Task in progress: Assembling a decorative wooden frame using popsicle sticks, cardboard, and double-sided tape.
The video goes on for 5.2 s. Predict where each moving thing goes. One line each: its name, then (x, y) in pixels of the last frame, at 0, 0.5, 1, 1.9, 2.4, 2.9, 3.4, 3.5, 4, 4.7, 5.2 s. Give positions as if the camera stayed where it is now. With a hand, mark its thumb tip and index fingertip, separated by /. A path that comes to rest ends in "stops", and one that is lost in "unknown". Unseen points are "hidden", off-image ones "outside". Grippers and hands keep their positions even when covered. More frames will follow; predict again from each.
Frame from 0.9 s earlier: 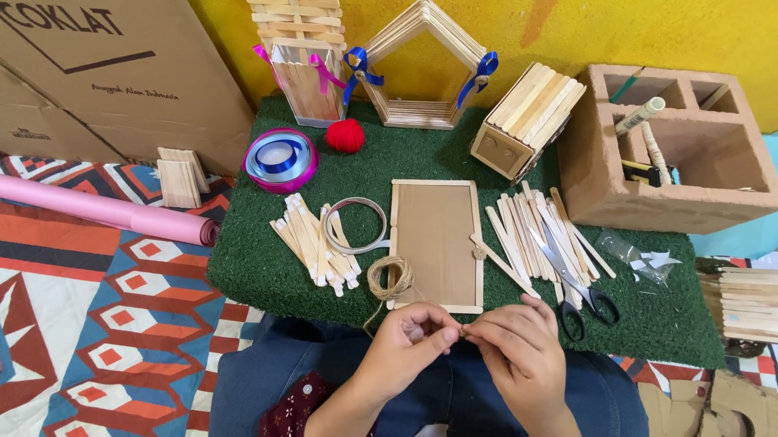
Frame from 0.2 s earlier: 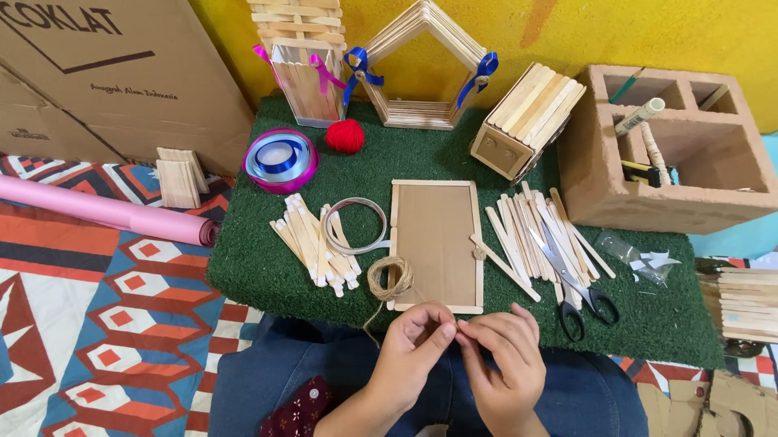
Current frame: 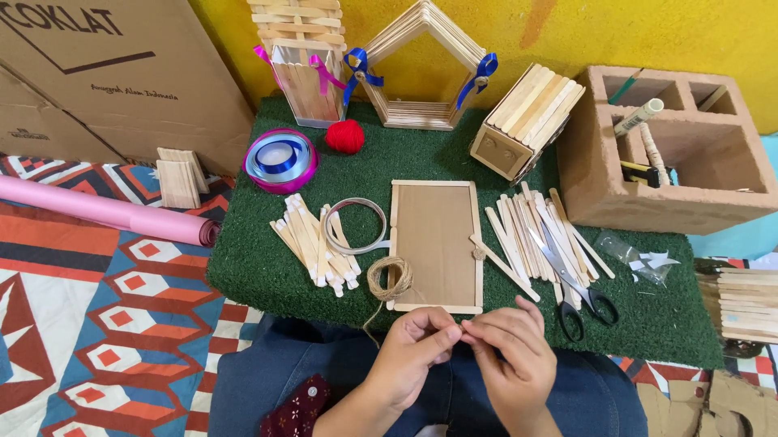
left hand: (454, 333)/(451, 334) (454, 336)/(454, 333) (454, 328)/(453, 331) (457, 336)/(453, 333) (451, 338)/(451, 338) (452, 334)/(448, 335) (462, 342)/(460, 319) (458, 336)/(459, 330) (454, 336)/(453, 332) stops

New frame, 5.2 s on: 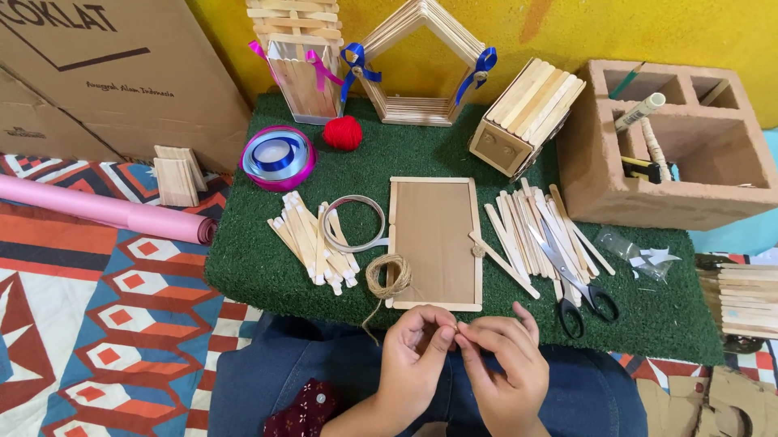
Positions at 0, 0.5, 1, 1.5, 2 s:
right hand: (456, 342)/(460, 337) (473, 341)/(469, 335) stops

